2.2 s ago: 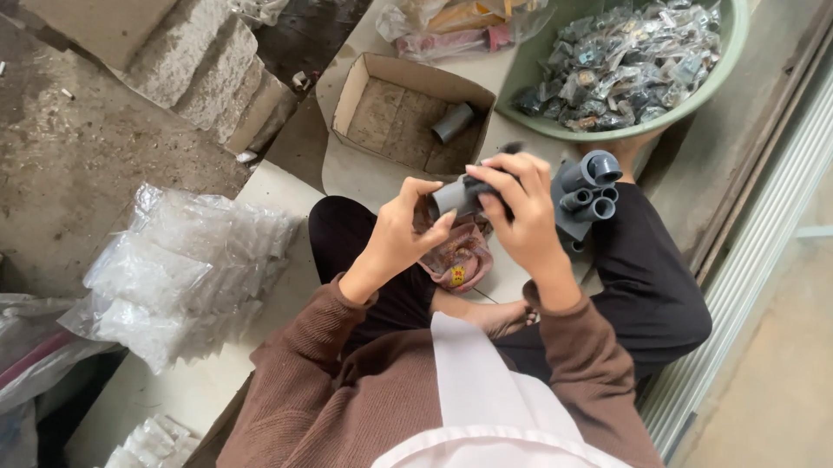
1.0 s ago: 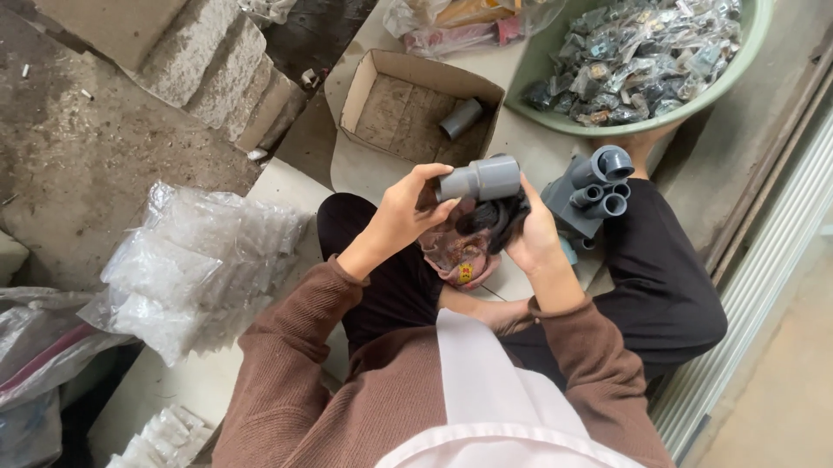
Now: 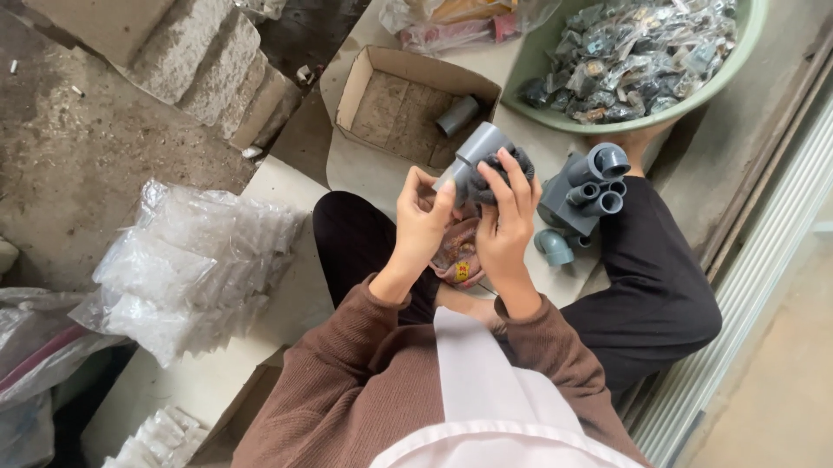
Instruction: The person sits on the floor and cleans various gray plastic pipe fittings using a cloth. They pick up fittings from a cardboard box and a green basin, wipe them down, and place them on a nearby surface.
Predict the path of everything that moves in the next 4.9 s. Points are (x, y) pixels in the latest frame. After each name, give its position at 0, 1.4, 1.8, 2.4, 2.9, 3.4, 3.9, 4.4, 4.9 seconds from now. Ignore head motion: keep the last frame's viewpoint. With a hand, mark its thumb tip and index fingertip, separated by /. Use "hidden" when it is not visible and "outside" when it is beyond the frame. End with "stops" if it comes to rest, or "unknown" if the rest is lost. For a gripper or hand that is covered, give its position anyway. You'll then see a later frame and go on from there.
gray plastic reducer pipe fitting: (471, 161) (491, 179) (477, 188) (471, 205) (465, 199) (483, 188) (472, 205) (495, 208) (488, 211)
black cloth: (501, 177) (515, 195) (516, 192) (518, 222) (501, 241) (523, 220) (491, 247) (542, 219) (525, 238)
left hand: (449, 180)/(440, 188) (457, 186)/(458, 204) (459, 216)/(443, 214) (454, 223)/(449, 179) (465, 213)/(443, 159) (456, 237)/(442, 145) (434, 183)/(437, 168) (470, 242)/(473, 191) (466, 224)/(464, 186)
right hand: (496, 186)/(481, 164) (506, 194)/(538, 169) (507, 201)/(518, 178) (500, 227)/(564, 177) (476, 238)/(574, 187) (503, 217)/(581, 155) (485, 239)/(513, 223) (523, 215)/(580, 149) (509, 233)/(578, 167)

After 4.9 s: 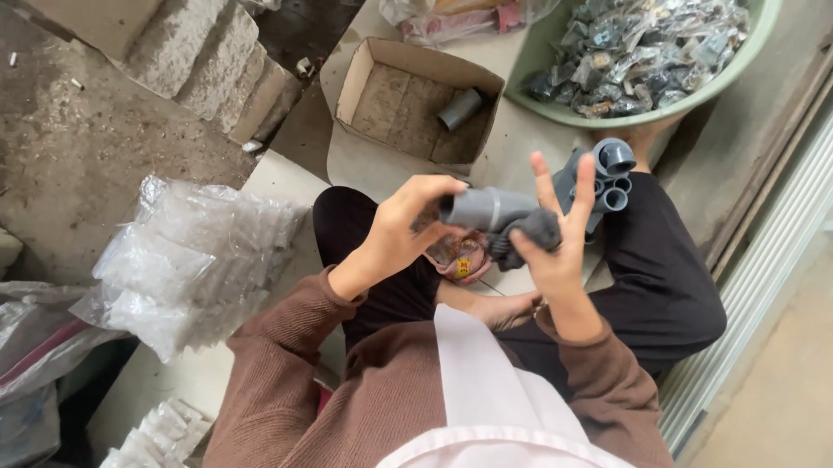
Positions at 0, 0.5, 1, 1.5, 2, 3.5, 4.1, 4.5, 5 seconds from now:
gray plastic reducer pipe fitting: (489, 209) (483, 203) (447, 200) (465, 224) (461, 229) (445, 225) (462, 218) (449, 231) (466, 231)
black cloth: (527, 237) (517, 219) (515, 225) (516, 184) (498, 198) (481, 192) (486, 190) (490, 216) (500, 234)
left hand: (466, 223)/(464, 185) (465, 263)/(455, 149) (406, 194)/(447, 164) (423, 213)/(447, 160) (429, 181)/(495, 200) (417, 169)/(425, 138) (429, 188)/(417, 144) (416, 186)/(432, 160) (445, 197)/(434, 147)
right hand: (511, 231)/(582, 164) (517, 202)/(525, 157) (503, 229)/(548, 177) (535, 168)/(502, 148) (511, 175)/(473, 176) (480, 226)/(461, 216) (512, 185)/(493, 169) (487, 233)/(518, 166) (474, 251)/(515, 176)

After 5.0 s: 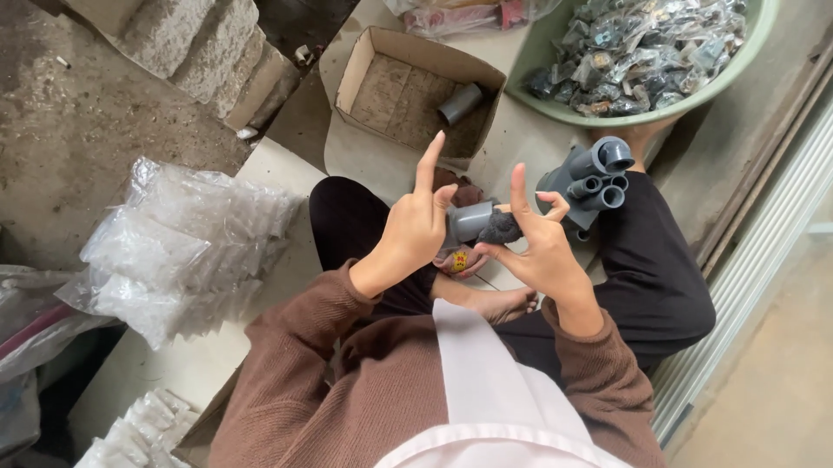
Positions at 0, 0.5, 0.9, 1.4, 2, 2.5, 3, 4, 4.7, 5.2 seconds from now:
gray plastic reducer pipe fitting: (469, 222) (467, 197) (479, 193) (478, 199) (443, 197) (419, 205) (423, 188) (446, 201) (469, 197) (462, 199)
black cloth: (500, 227) (510, 211) (524, 204) (505, 215) (514, 181) (510, 165) stops
pink patterned cloth: (461, 259) (461, 259) (461, 259) (461, 259) (461, 259) (461, 259) (477, 183) (479, 211) (533, 201) (518, 205)
left hand: (449, 187)/(439, 137) (448, 169)/(456, 173) (462, 223)/(452, 165) (462, 223)/(460, 178) (436, 216)/(414, 194) (412, 215)/(402, 219) (416, 202)/(405, 203) (439, 212)/(431, 206) (454, 207)/(455, 210) (447, 206)/(454, 187)
right hand: (474, 244)/(518, 169) (487, 220)/(540, 176) (497, 218)/(559, 159) (502, 217)/(532, 160) (526, 162)/(534, 148) (493, 200)/(511, 187) (515, 186)/(491, 183) (488, 216)/(488, 214) (496, 198)/(489, 207) (486, 204)/(492, 199)

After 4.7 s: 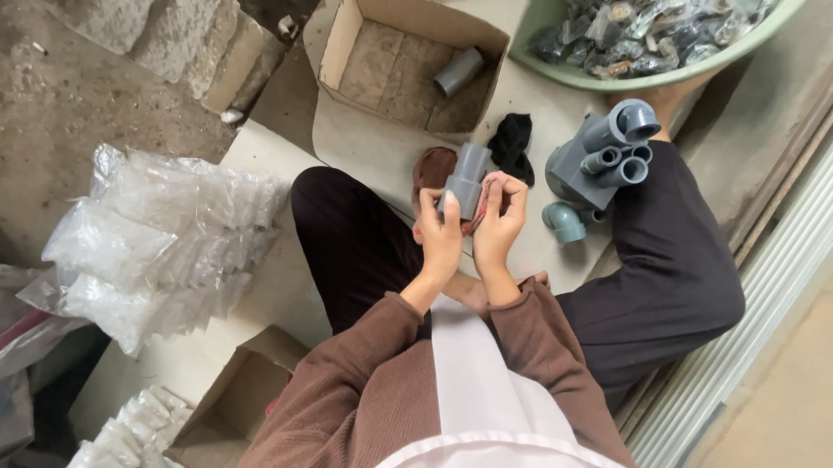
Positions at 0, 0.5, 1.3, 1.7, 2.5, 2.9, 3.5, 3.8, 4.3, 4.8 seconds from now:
gray plastic reducer pipe fitting: (465, 181) (455, 183) (445, 184) (462, 198) (464, 206) (458, 201) (444, 186) (459, 203) (464, 200) (451, 203)
pink patterned cloth: (487, 199) (474, 203) (466, 201) (479, 186) (485, 191) (478, 187) (474, 203) (480, 208) (485, 193) (477, 201)
left hand: (447, 192)/(450, 195) (438, 192)/(447, 170) (433, 167)/(448, 184) (452, 185)/(453, 197) (448, 187)/(452, 208) (441, 180)/(459, 194) (461, 176)/(446, 161) (455, 178)/(462, 159) (447, 186)/(466, 161) (427, 186)/(442, 163)
right hand: (492, 181)/(486, 191) (483, 188)/(489, 182) (469, 202)/(467, 197) (478, 188)/(477, 185) (486, 183)/(486, 177) (475, 191)/(473, 189) (464, 211)/(463, 206) (485, 197)/(483, 190) (471, 210)/(465, 208) (480, 199)/(468, 206)

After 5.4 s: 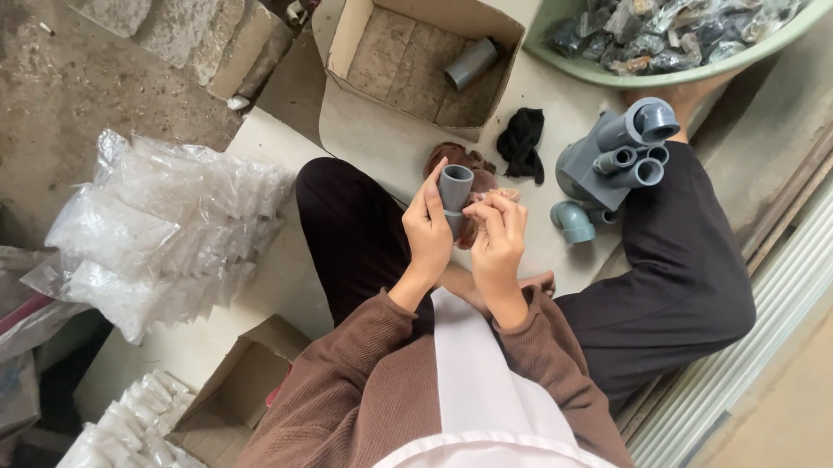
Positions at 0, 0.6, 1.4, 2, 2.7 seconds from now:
pink patterned cloth: (484, 205) (483, 205) (480, 194) (479, 223) (477, 199)
left hand: (431, 185)/(443, 159) (424, 187)/(460, 160) (435, 176)/(469, 157) (445, 173)/(455, 148) (430, 167)/(432, 151)
right hand: (484, 205)/(470, 212) (488, 198)/(481, 197) (470, 206)/(466, 202) (481, 195)/(473, 188) (468, 206)/(460, 200)

